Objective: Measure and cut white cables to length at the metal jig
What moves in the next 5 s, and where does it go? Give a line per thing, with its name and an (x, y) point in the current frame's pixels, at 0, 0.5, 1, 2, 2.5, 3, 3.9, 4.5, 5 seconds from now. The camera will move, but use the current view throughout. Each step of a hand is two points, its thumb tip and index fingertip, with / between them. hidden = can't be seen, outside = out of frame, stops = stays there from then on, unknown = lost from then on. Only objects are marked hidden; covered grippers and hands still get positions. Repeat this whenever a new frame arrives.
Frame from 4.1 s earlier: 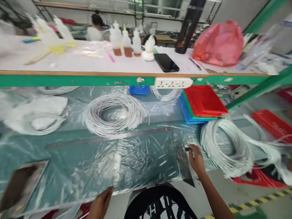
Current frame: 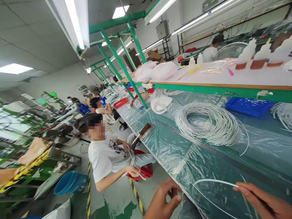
white cable: hidden (199, 144) (200, 123) hidden hidden hidden hidden hidden hidden
white cable: hidden hidden hidden hidden hidden (189, 166) (199, 161) (206, 158) (201, 157)
left hand: (183, 195)/(183, 193) (173, 135)/(172, 139) (170, 110)/(171, 116) (150, 151)/(154, 149) unknown

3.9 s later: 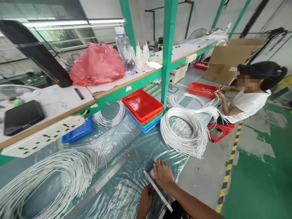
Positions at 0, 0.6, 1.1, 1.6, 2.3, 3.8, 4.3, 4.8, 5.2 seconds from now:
left hand: (155, 187)/(157, 190) (153, 196)/(157, 197) (155, 194)/(158, 197) (156, 195)/(160, 197) (161, 202)/(164, 204) unknown
right hand: (156, 164)/(157, 164) (156, 169)/(158, 169) (157, 168)/(158, 168) (157, 169)/(160, 169) (158, 175)/(162, 174) unknown

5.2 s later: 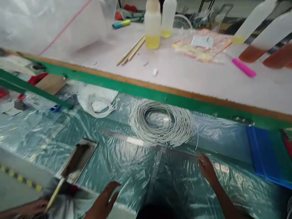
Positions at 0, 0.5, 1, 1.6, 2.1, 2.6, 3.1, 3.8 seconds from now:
white cable: hidden hidden hidden outside outside (159, 216) (155, 210) (147, 204)
left hand: (116, 191)/(120, 185) outside unknown
right hand: (198, 159)/(196, 153) (220, 202)/(212, 190) outside outside outside outside outside outside

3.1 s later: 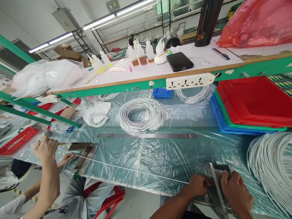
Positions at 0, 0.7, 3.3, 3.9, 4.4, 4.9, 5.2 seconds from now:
white cable: (132, 170) (124, 164) (131, 107) hidden hidden hidden hidden
white cable: hidden hidden hidden hidden (82, 209) (121, 176) (148, 184)
left hand: (207, 187)/(210, 184) (207, 181)/(210, 182) (116, 114)/(114, 112) (83, 199)/(91, 190) (117, 188)/(120, 192) (162, 184)/(164, 189) (199, 172)/(198, 176)

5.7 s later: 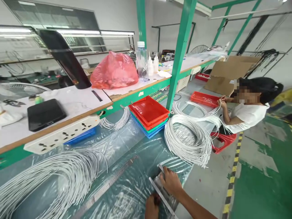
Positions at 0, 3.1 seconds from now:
left hand: (158, 198)/(161, 199) outside

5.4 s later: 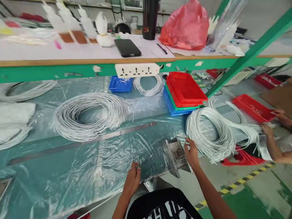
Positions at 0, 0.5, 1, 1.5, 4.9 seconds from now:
white cable: (94, 209) (85, 196) (78, 186) (102, 171) (70, 153)
left hand: (138, 166)/(139, 165) (144, 194)/(146, 191) (165, 163)/(167, 161) (169, 155)/(171, 160) outside/(14, 186)

